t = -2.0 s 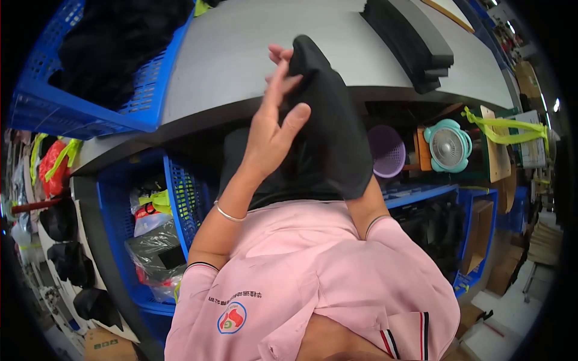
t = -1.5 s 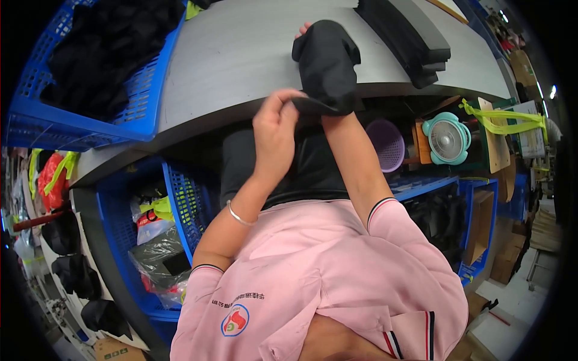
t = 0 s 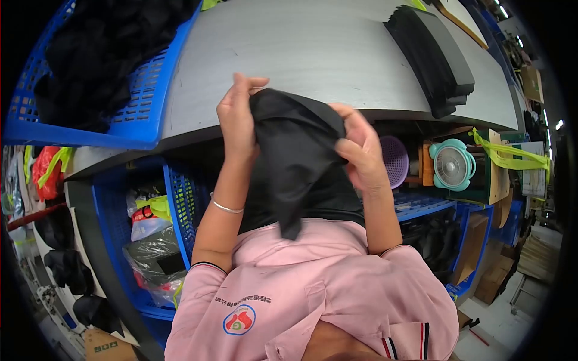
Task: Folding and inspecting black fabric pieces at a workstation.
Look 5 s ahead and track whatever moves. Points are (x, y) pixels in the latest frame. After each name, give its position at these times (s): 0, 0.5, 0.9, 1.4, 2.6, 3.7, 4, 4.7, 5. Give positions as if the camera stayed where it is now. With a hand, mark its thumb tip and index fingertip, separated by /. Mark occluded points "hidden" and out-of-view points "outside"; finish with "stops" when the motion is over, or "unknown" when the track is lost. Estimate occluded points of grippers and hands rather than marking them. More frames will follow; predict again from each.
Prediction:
black fabric sleeve with strap loop: (294, 149) (331, 193) (261, 157) (254, 180) (249, 119) (283, 79) (277, 65) (276, 68) (276, 52)
left hand: (251, 76)/(264, 83) (312, 185)/(313, 186) (267, 69)/(275, 64) (277, 120)/(279, 100) (231, 132)/(238, 113) (233, 109)/(237, 99) (267, 99)/(281, 92) (269, 108)/(263, 93) (241, 89)/(233, 77)
right hand: (332, 138)/(326, 107) (270, 161)/(263, 154) (296, 185)/(290, 187) (312, 178)/(311, 175) (347, 107)/(347, 115) (312, 112)/(315, 98) (296, 105)/(300, 93) (302, 98)/(294, 86) (327, 83)/(336, 76)

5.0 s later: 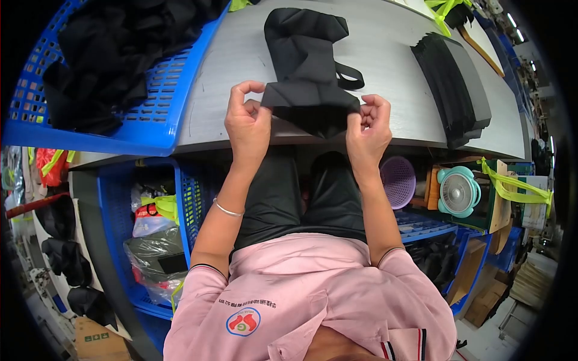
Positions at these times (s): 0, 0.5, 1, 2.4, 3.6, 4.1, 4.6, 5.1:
black fabric sleeve with strap loop: (307, 70) (328, 73) (321, 72) (319, 64) (323, 71) (323, 71) (340, 63) (360, 109)
flat black insert panel: (466, 77) (466, 77) (466, 77) (465, 71) (351, 157) (364, 145) (339, 163) (332, 181)
left hand: (267, 104)/(260, 91) (227, 114)/(215, 93) (259, 103)/(255, 71) (306, 98)/(278, 65) (367, 178)/(378, 153) (352, 174)/(344, 143) (311, 115)/(330, 87) (307, 169)/(312, 129)
right hand: (353, 108)/(363, 103) (387, 105)/(389, 94) (381, 114)/(386, 97) (473, 92)/(487, 89) (372, 201)/(368, 208) (372, 198)/(370, 178) (356, 181)/(355, 164) (363, 144)/(365, 122)

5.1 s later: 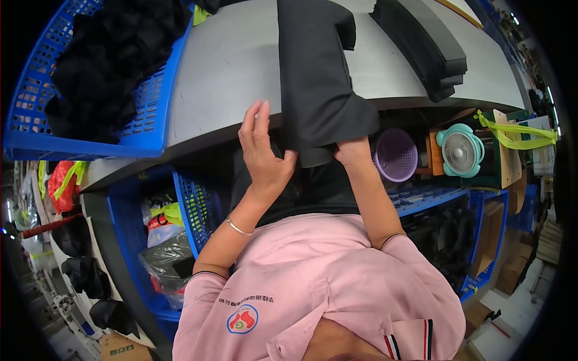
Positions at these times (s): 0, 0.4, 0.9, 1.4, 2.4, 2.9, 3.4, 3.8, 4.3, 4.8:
black fabric sleeve with strap loop: (318, 77) (326, 78) (325, 85) (328, 81) (299, 68) (288, 75) (283, 70) (287, 74) (298, 130) (298, 147)
flat black insert panel: (315, 155) (332, 148) (326, 154) hidden hidden hidden hidden hidden hidden hidden
left hand: (281, 144)/(268, 102) (298, 140)/(299, 101) (307, 148)/(312, 111) (294, 144)/(292, 111) (301, 134)/(307, 135) (262, 113)/(246, 100) (332, 106)/(337, 103) (273, 105)/(267, 83) (261, 127)/(274, 122) (289, 149)/(288, 143)
right hand: (331, 110)/(331, 91) (349, 102)/(333, 91) (348, 110)/(328, 95) (339, 100)/(332, 86) (281, 123)/(278, 106) (267, 128)/(272, 115) (269, 129)/(268, 115) (276, 139)/(279, 126) (338, 125)/(341, 118) (316, 134)/(318, 124)

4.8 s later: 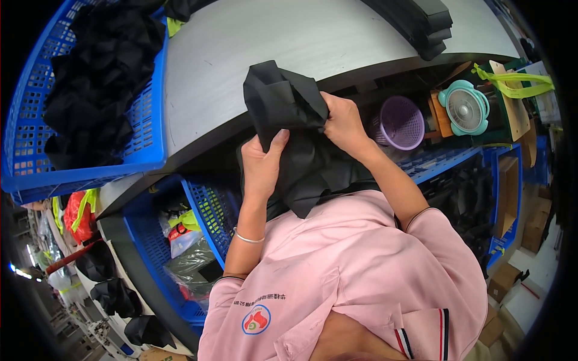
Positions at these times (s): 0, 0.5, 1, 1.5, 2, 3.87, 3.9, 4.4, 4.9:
black fabric sleeve with strap loop: (294, 131) (273, 124) (265, 104) (283, 83) (289, 82) (302, 126) (308, 128) (305, 131) (432, 150)
left hand: (284, 134)/(283, 129) (248, 122)/(250, 112) (251, 99)/(242, 89) (274, 78)/(280, 65) (289, 92)/(283, 65) (276, 131)/(278, 116) (277, 131)/(280, 116) (284, 133)/(273, 116) (324, 134)/(314, 107)
right hand: (310, 114)/(310, 103) (310, 126)/(303, 128) (288, 94)/(302, 97) (337, 88)/(329, 79) (350, 105)/(342, 100) (338, 133)/(331, 130) (339, 131)/(332, 127) (334, 137)/(334, 120) (440, 168)/(440, 169)

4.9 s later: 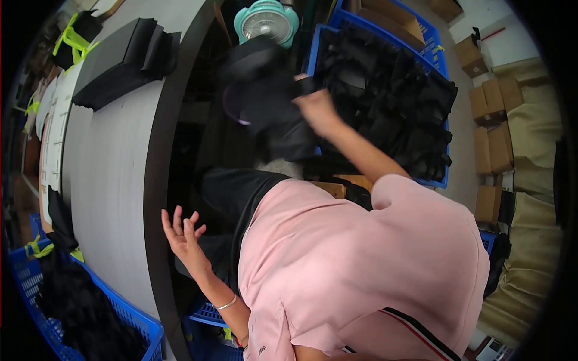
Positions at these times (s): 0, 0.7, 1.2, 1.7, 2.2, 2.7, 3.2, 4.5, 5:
black fabric sleeve with strap loop: (60, 218) (60, 218) (60, 218) (72, 234) (112, 253) (121, 236) (134, 242) (111, 214) (110, 209)
left hand: (185, 220)/(166, 210) (212, 233)/(201, 227) (207, 232)/(200, 223) (195, 252)/(180, 241) (150, 264)/(123, 262) (145, 259)/(127, 253) (176, 252)/(162, 245) (180, 232)/(134, 243) (122, 245)/(122, 236)
right hand: (292, 99)/(296, 98) (225, 100)/(212, 91) (66, 181)/(69, 172) (74, 223)/(75, 214) (158, 253)/(148, 261) (157, 242)/(149, 246) (111, 236)/(104, 228) (130, 224)/(130, 224) (108, 226)/(110, 226)

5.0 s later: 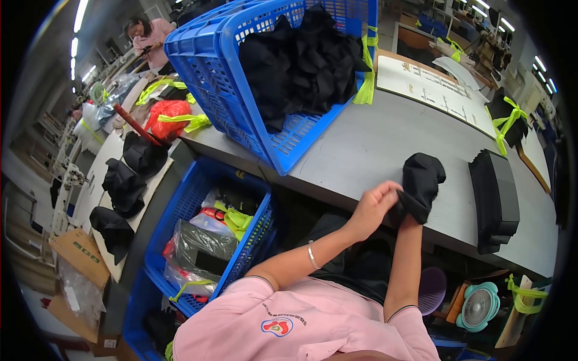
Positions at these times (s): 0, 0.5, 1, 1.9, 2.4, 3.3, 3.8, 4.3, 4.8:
black fabric sleeve with strap loop: (418, 188) (359, 184) (386, 223) (379, 277) (328, 210) (337, 215) (345, 222) (351, 202) (383, 171)
left hand: (400, 200)/(407, 205) (351, 130)/(353, 132) (391, 212)/(390, 208) (362, 280)/(379, 266) (354, 222)/(361, 200) (338, 240)/(344, 218) (308, 220)/(325, 217) (295, 201)/(313, 197) (336, 181)/(342, 177)
right hand: (402, 173)/(397, 170) (374, 236)/(371, 222) (399, 219)/(402, 207) (321, 232)/(323, 239) (396, 228)/(392, 225) (390, 213)/(405, 196) (391, 212)/(391, 218) (393, 213)/(389, 209) (434, 175)/(431, 174)

